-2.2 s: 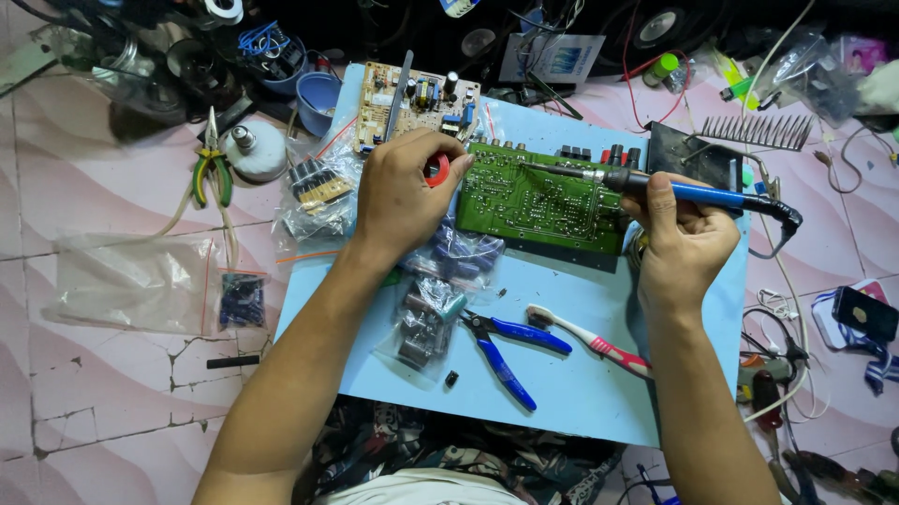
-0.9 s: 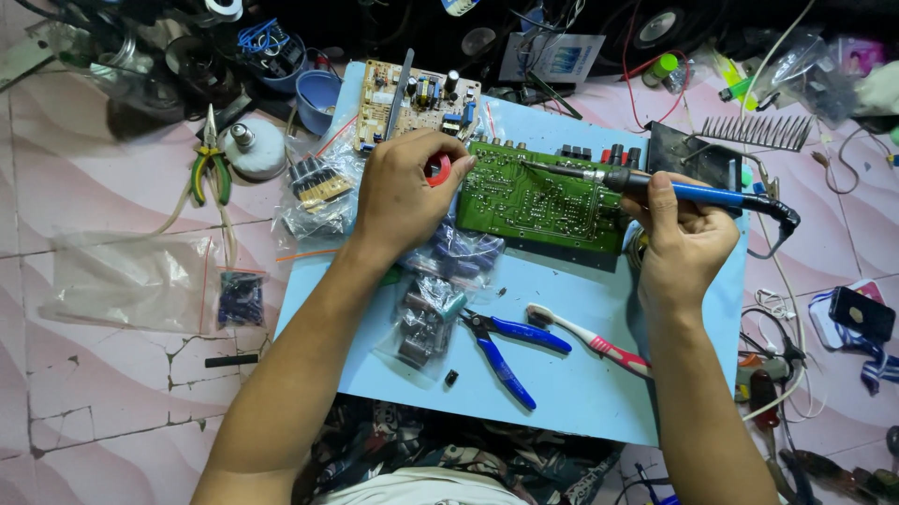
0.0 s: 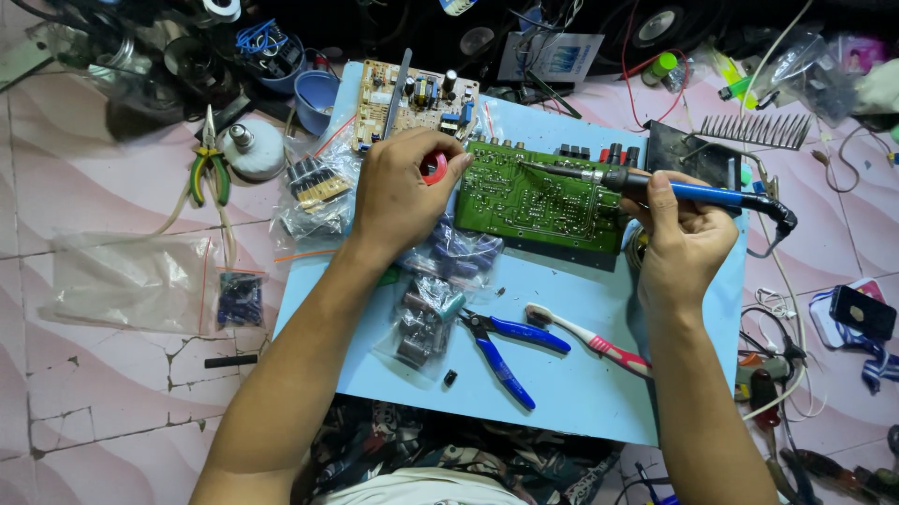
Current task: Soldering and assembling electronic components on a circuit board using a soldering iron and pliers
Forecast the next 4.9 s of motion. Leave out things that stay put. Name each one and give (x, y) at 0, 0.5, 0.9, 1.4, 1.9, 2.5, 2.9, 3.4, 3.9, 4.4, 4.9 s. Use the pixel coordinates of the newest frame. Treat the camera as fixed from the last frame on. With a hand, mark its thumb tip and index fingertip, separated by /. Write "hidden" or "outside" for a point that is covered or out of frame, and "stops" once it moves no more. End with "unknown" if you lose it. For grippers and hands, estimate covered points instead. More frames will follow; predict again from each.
blue-handled soldering iron: (642, 182) (643, 183) (643, 182) (644, 183) (644, 183) (644, 183) (643, 183) (644, 182) (645, 182) (647, 181) (672, 180)
right hand: (659, 177)/(661, 177) (661, 176)/(662, 177) (659, 174)/(664, 177) (659, 175)/(663, 177) (659, 176)/(662, 176) (657, 175)/(661, 177) (658, 176)/(662, 178) (657, 176)/(660, 177) (659, 175)/(660, 176) (662, 173)/(665, 176) (697, 167)/(685, 185)

